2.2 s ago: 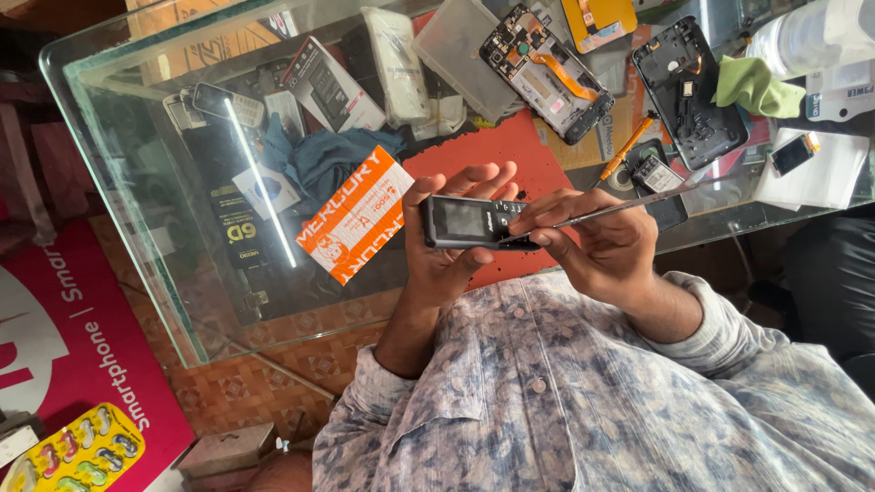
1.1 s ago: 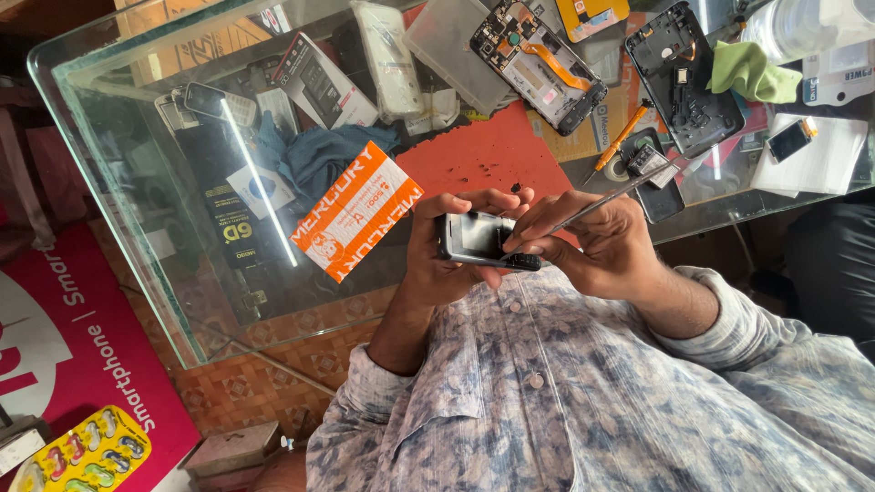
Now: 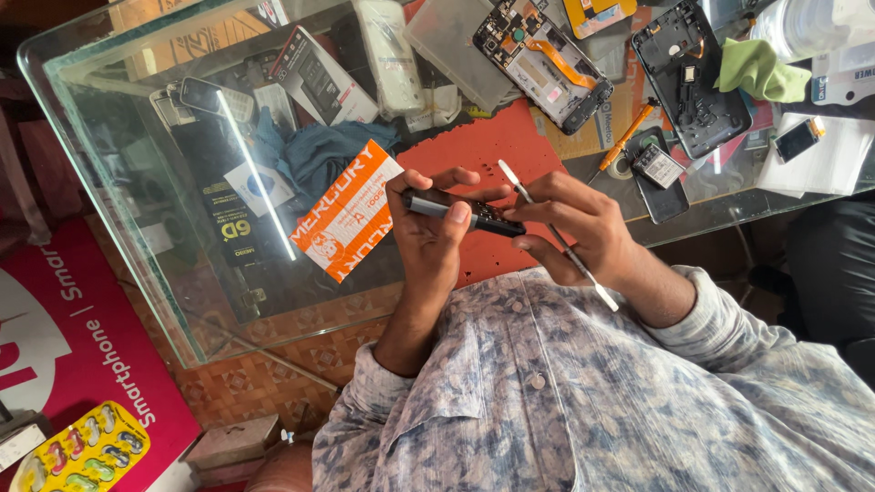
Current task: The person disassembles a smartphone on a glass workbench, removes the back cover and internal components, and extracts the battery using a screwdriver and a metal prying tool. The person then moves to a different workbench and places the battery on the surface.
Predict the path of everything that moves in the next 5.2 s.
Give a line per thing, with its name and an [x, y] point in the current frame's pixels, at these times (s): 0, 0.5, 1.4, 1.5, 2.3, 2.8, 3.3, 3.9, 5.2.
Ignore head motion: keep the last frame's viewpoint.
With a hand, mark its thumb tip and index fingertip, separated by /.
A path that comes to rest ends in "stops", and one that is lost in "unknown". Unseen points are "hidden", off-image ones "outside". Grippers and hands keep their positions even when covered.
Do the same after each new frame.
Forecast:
black keypad phone: [465, 213] [442, 207] [441, 218] [442, 218] [435, 219] [435, 217] [446, 217] [461, 212] [476, 233]
metal prying tool: [558, 235] [587, 243] [572, 191] [579, 197] [551, 239] [556, 290] [559, 226] [606, 243] [582, 251]
phone rear housing frame: hidden [439, 211] [438, 222] [439, 222] [432, 223] [433, 221] [443, 221] [455, 222] [470, 240]
left hand: [461, 206]/[429, 177] [447, 185]/[407, 188] [445, 190]/[407, 190] [445, 191]/[408, 189] [433, 195]/[396, 183] [436, 197]/[396, 183] [443, 194]/[404, 180] [490, 225]/[453, 170] [518, 257]/[479, 200]
right hand: [518, 240]/[517, 213] [514, 230]/[522, 216] [511, 211]/[517, 204] [510, 217]/[521, 206] [508, 238]/[512, 235] [498, 245]/[514, 249] [513, 228]/[529, 227] [513, 243]/[539, 238] [524, 246]/[545, 242]

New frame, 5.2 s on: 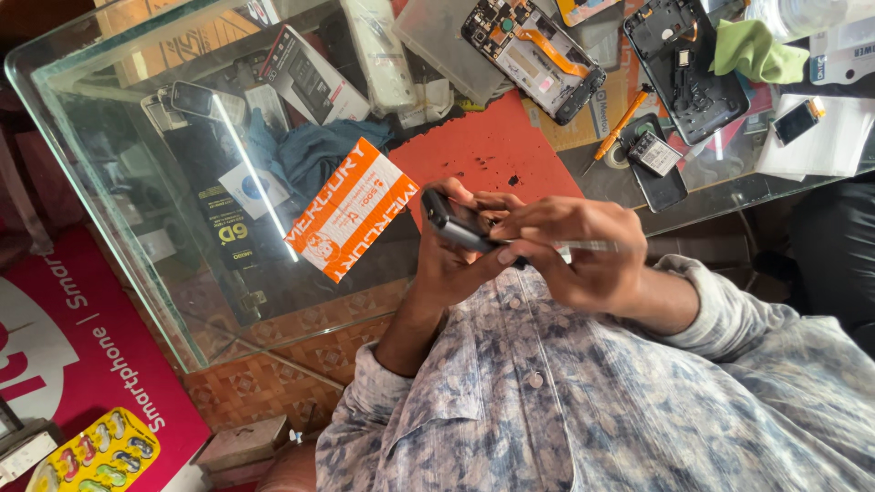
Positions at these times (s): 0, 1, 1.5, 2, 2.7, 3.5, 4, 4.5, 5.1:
black keypad phone: [468, 230] [447, 233] [460, 227] [466, 231] [479, 235] [507, 236] [447, 208] [434, 210] [451, 204]
metal prying tool: [574, 245] [678, 281] [570, 292] [590, 197] [615, 300] [616, 179] [637, 237] [627, 233] [552, 197]
phone rear housing frame: [462, 236] [445, 239] [460, 233] [465, 237] [479, 239] [506, 240] [446, 214] stops
left hand: [512, 253]/[470, 196] [491, 233]/[455, 218] [501, 225]/[458, 207] [497, 236]/[465, 206] [509, 236]/[470, 200] [519, 247]/[489, 198] [474, 221]/[431, 176] [455, 217]/[397, 163] [465, 205]/[414, 150]
right hand: [515, 241]/[536, 237] [563, 251]/[562, 251] [504, 245]/[533, 244] [531, 204]/[555, 213] [506, 259]/[530, 244] [535, 203]/[551, 199] [533, 224]/[550, 225] [532, 219]/[539, 224] [507, 216]/[512, 177]

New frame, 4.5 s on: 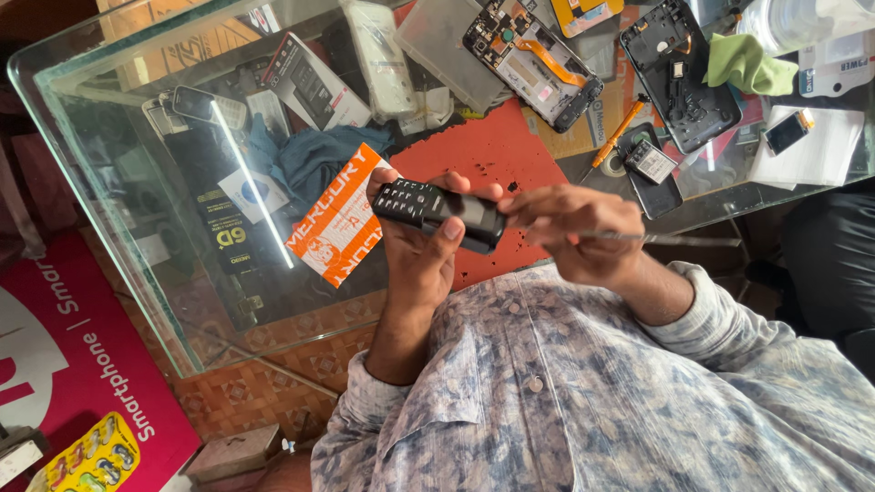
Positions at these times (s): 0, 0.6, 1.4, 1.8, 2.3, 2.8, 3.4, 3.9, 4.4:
black keypad phone: [437, 213] [454, 208] [496, 161] [506, 192] [480, 216] [453, 210] [449, 212] [449, 212] [453, 221]
metal prying tool: [629, 236] [555, 202] [586, 173] [591, 170] [578, 147] [608, 215] [602, 234] [545, 279] [584, 217]
phone rear housing frame: [449, 216] [448, 215] [375, 214] [351, 210] [343, 219] stops
left hand: [459, 220]/[402, 166] [468, 209]/[418, 154] [365, 206]/[350, 176] [351, 199]/[323, 180] [506, 235]/[479, 183] [498, 236]/[450, 191] [502, 232]/[449, 187] [494, 226]/[448, 195] [501, 238]/[452, 205]
right hand: [535, 223]/[542, 228] [509, 219]/[515, 181] [548, 155]/[536, 147] [539, 155]/[539, 141] [567, 140]/[561, 101] [542, 216]/[548, 203] [529, 223]/[552, 215] [503, 250]/[518, 247] [529, 219]/[548, 217]

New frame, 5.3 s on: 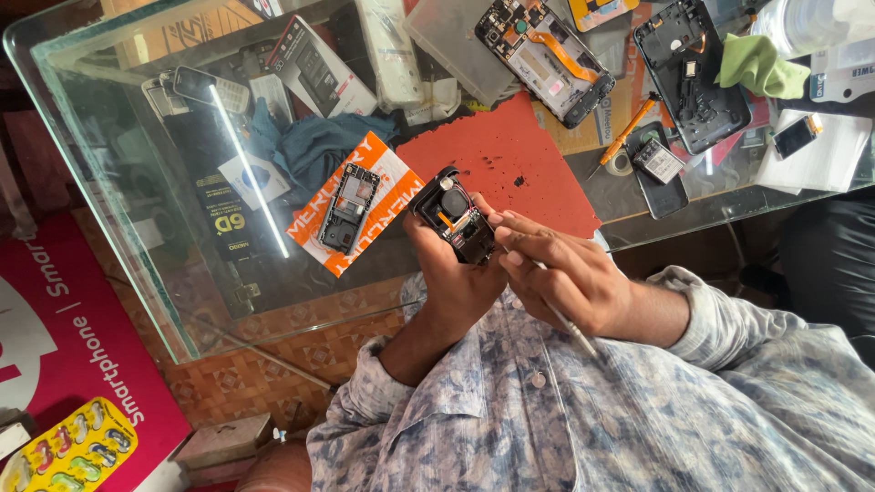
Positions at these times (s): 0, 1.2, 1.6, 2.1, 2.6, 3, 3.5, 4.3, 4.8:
black keypad phone: [457, 219] [456, 219] [458, 218] [453, 219] [460, 218] [468, 220] [491, 196] [452, 229] [448, 220]
metal prying tool: [547, 301] [609, 281] [573, 284] [592, 262] [588, 246] [604, 166] [644, 147] [661, 291] [590, 332]
left hand: [511, 242]/[450, 197] [512, 236]/[456, 200] [509, 232]/[457, 208] [504, 235]/[453, 205] [517, 238]/[464, 189] [520, 250]/[472, 188] [486, 233]/[465, 167] [487, 264]/[448, 197] [484, 250]/[433, 180]
right hand: [504, 257]/[527, 261] [533, 241]/[550, 243] [529, 240]/[536, 249] [525, 233]/[542, 240] [543, 222]/[569, 242] [554, 192]/[559, 192] [576, 161]/[589, 163] [566, 248]/[571, 262] [532, 277]/[544, 278]

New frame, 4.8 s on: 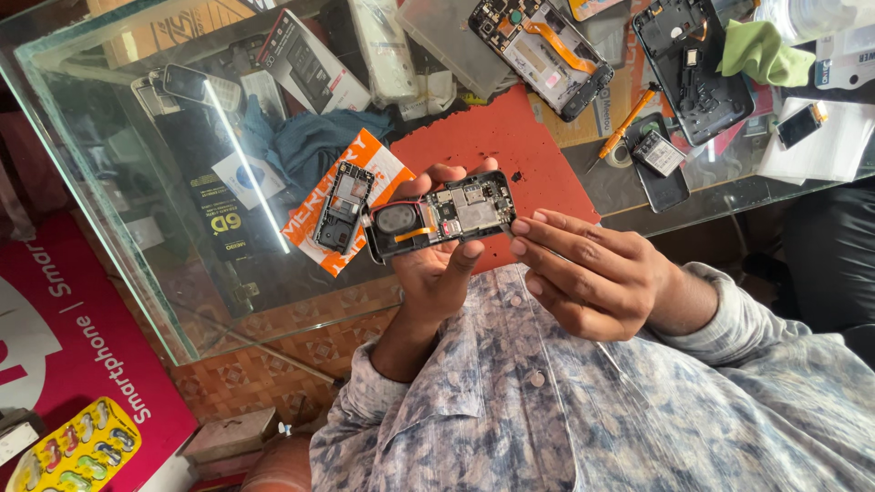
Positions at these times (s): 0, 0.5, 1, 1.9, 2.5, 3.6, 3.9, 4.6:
black keypad phone: [440, 217] [455, 206] [463, 203] [460, 243] [463, 251] [458, 239] [472, 224] [469, 209]
metal prying tool: [588, 328] [664, 247] [657, 154] [682, 259] [667, 287] [694, 152] [511, 163] [520, 216]
left hand: [478, 247]/[424, 176] [468, 242]/[426, 161] [477, 243]/[444, 159] [499, 270]/[440, 230] [503, 277]/[445, 243] [493, 269]/[437, 202] [498, 245]/[447, 165] [471, 221]/[468, 168]
right hand: [528, 273]/[539, 274] [573, 218]/[580, 213] [583, 183]/[599, 182] [584, 228]/[599, 222] [583, 238]/[595, 229] [639, 177]/[618, 175] [519, 208]/[496, 194] [498, 268]/[496, 214]

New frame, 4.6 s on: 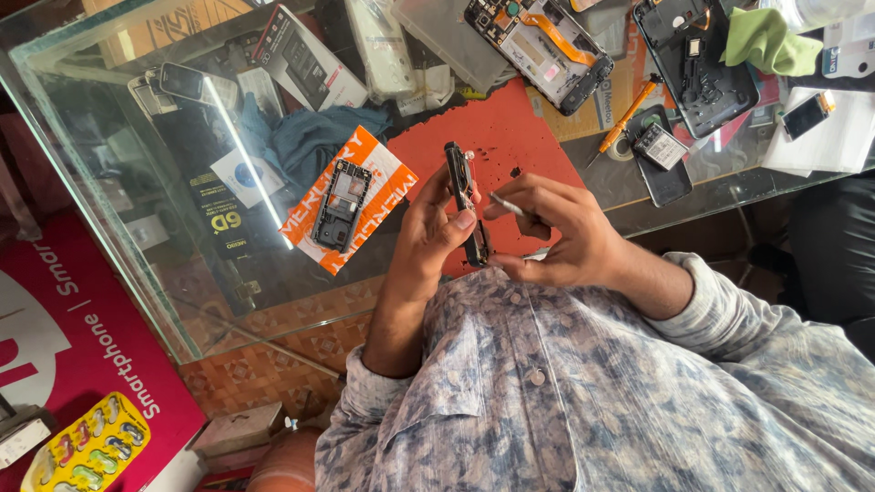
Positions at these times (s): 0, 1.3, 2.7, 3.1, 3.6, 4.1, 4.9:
black keypad phone: [468, 205] [460, 203] [495, 237] [497, 237] [490, 229] [490, 224] [484, 233]
metal prying tool: [520, 212] [502, 240] [636, 142] [626, 108] [646, 101] [513, 211] [593, 175]
left hand: [470, 218]/[467, 163] [470, 239]/[442, 144] [471, 227]/[520, 210] [467, 223]/[518, 236] [455, 216]/[512, 224] [451, 219]/[507, 183] [454, 212]/[498, 191]
right hand: [497, 265]/[495, 210] [502, 257]/[503, 215] [599, 164]/[615, 153] [582, 148]/[588, 143] [608, 129]/[610, 119] [507, 213]/[502, 175] [607, 165]/[586, 160]

